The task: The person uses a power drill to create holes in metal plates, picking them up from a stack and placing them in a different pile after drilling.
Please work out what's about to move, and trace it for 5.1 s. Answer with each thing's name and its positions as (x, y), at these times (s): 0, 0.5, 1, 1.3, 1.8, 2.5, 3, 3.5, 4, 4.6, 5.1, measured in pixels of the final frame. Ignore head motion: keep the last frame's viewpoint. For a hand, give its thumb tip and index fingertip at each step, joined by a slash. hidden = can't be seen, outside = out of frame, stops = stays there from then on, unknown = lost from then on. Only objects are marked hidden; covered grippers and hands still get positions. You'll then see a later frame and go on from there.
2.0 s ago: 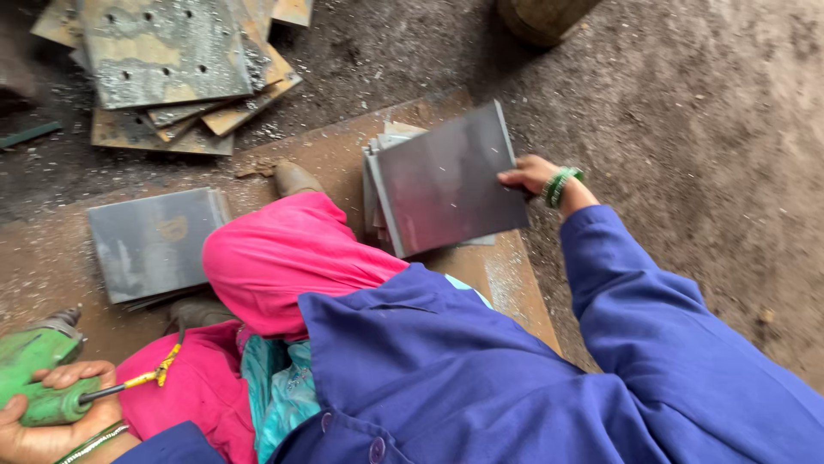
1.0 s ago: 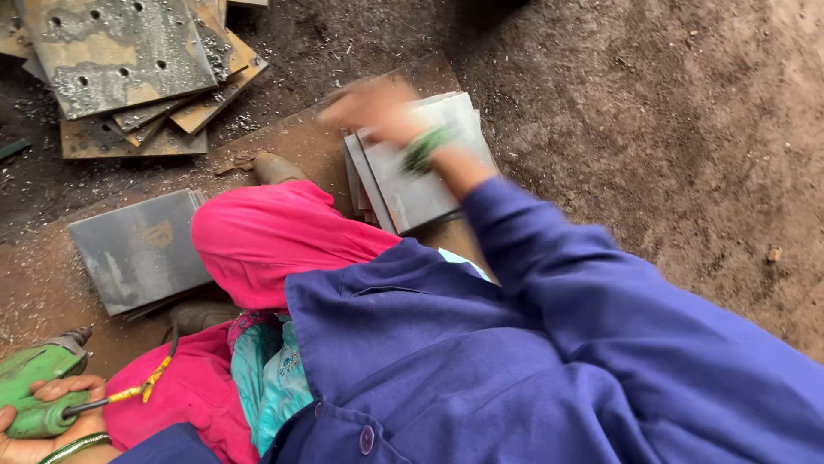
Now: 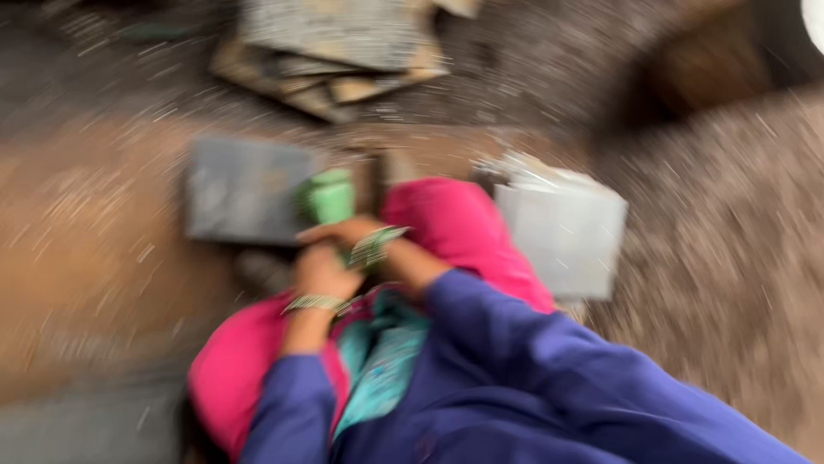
green power drill: (328, 202) (401, 208) (404, 196) (408, 185) (406, 182) (399, 181) (377, 183) stops
left hand: (358, 265)/(341, 256) (383, 178)/(371, 170) (412, 159)/(408, 157) (413, 156)/(409, 152) (414, 154)/(409, 150) (399, 146)/(400, 143) (367, 152)/(370, 151) (361, 157)/(364, 157) (358, 156)/(360, 156) (363, 156)/(367, 155) (368, 152)/(368, 154)
right hand: (312, 235)/(326, 243) (417, 234)/(413, 229) (419, 221)/(416, 208) (429, 207)/(429, 206) (428, 209)/(427, 204) (412, 202)/(419, 201) (381, 209)/(394, 206) (381, 213)/(390, 205) (381, 211)/(393, 207) stops

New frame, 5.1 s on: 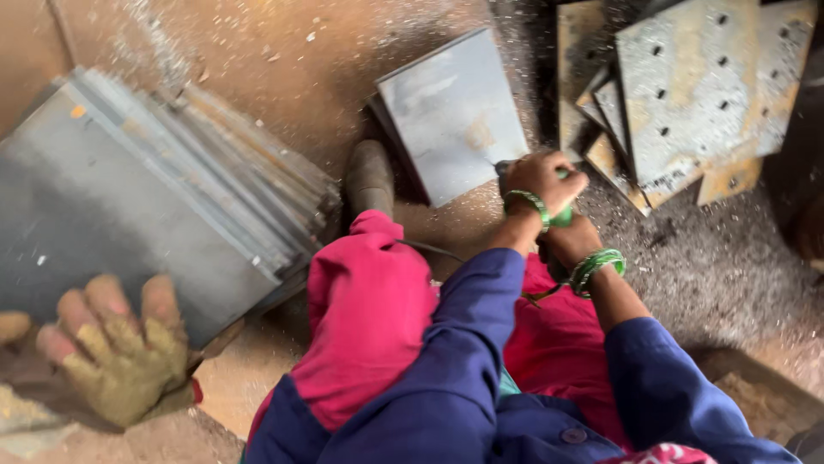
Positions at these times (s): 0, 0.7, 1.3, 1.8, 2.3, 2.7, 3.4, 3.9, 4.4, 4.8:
green power drill: (551, 206) (532, 214) (524, 205) (509, 205) (483, 200) (483, 190) (482, 185) (487, 184) (491, 187) (494, 186)
left hand: (582, 179)/(572, 175) (552, 178)/(544, 178) (542, 176)/(537, 178) (526, 175)/(522, 176) (489, 175)/(491, 178) (483, 165)/(484, 171) (481, 160)/(481, 166) (485, 160)/(485, 167) (496, 162)/(495, 167) (498, 163)/(500, 167)
right hand: (539, 228)/(544, 240) (508, 233)/(520, 237) (499, 227)/(518, 231) (487, 226)/(503, 232) (465, 230)/(475, 234) (469, 220)/(477, 226) (468, 215)/(476, 222) (473, 218)/(480, 223) stops

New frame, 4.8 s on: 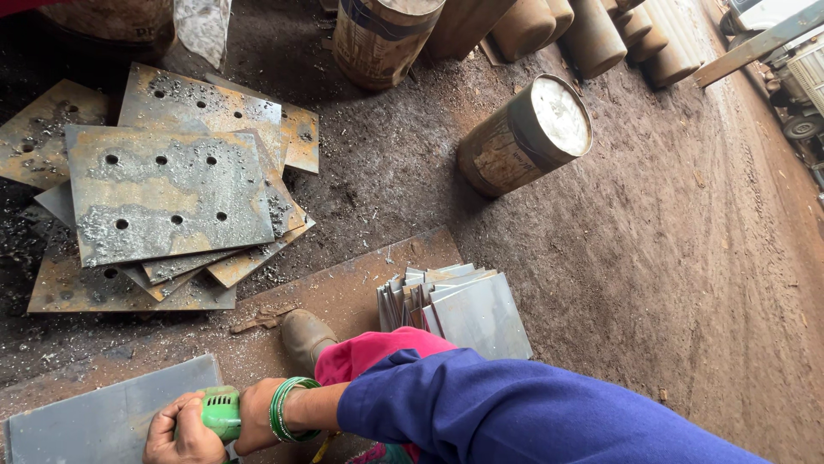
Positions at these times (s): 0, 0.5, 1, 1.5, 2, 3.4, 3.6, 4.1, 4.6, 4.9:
green power drill: (220, 411) (220, 412) (221, 412) (220, 413) (223, 412) (228, 411) (227, 413) (224, 394) (266, 372) (268, 370)
left hand: (194, 406)/(202, 400) (194, 406)/(202, 401) (196, 406)/(201, 401) (194, 406)/(202, 402) (196, 404)/(205, 401) (204, 407)/(209, 400) (205, 411)/(210, 402) (195, 376)/(195, 381) (250, 323)/(250, 326) (247, 324)/(248, 323)
right hand: (243, 449)/(264, 421) (243, 450)/(265, 423) (244, 449)/(265, 423) (243, 448)/(263, 422) (246, 447)/(266, 420) (248, 448)/(269, 418) (248, 450)/(269, 418) (248, 432)/(263, 398) (297, 383)/(296, 377) (304, 369)/(306, 370)

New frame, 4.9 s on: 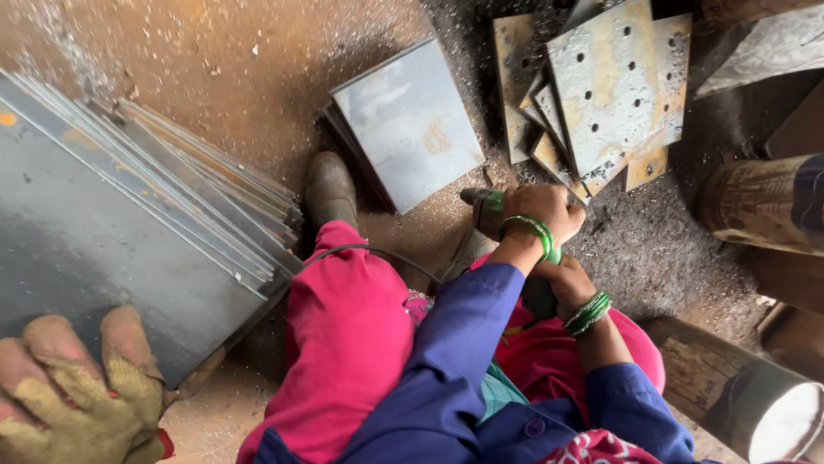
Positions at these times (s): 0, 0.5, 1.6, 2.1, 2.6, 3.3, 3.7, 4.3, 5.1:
green power drill: (518, 235) (498, 228) (495, 221) (497, 226) (475, 228) (445, 223) stops
left hand: (576, 209)/(560, 206) (553, 200)/(539, 199) (550, 196)/(537, 193) (549, 205)/(530, 206) (497, 198)/(486, 200) (455, 195)/(454, 197) stops
right hand: (531, 266)/(523, 266) (526, 261)/(519, 258) (525, 259)/(520, 262) (507, 257)/(508, 253) (455, 254)/(463, 247) (430, 251)/(450, 240) stops

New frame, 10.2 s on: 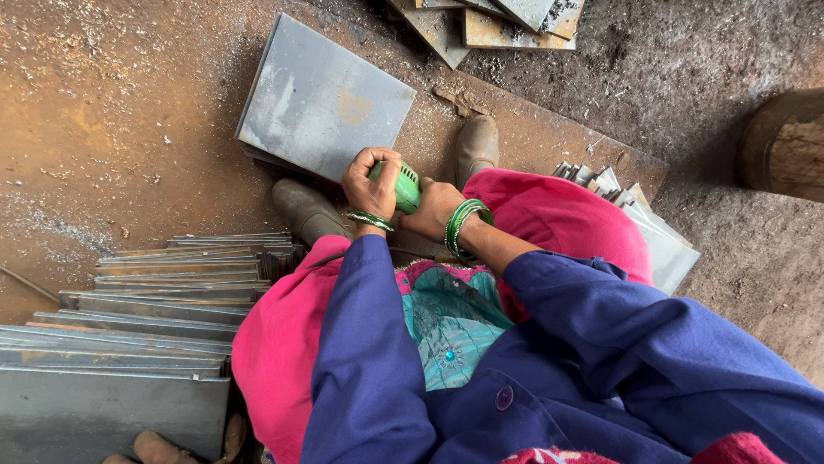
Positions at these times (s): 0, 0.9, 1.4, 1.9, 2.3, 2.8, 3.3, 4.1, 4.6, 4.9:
green power drill: (403, 187) (404, 186) (406, 186) (407, 185) (409, 185) (408, 166) (420, 148) (369, 141) stops
left hand: (391, 160)/(393, 159) (393, 159)/(394, 159) (393, 159)/(394, 159) (394, 159)/(396, 158) (395, 159)/(397, 158) (403, 133)/(396, 132) (446, 94)/(438, 100) (378, 93)/(381, 89) stops
right hand: (400, 222)/(427, 195) (402, 221)/(428, 193) (403, 222)/(430, 192) (402, 222)/(429, 192) (403, 222)/(430, 192) (413, 204)/(427, 186) (459, 177)/(459, 173) (425, 159)/(429, 162) (425, 155)/(423, 149) (425, 156)/(421, 148)

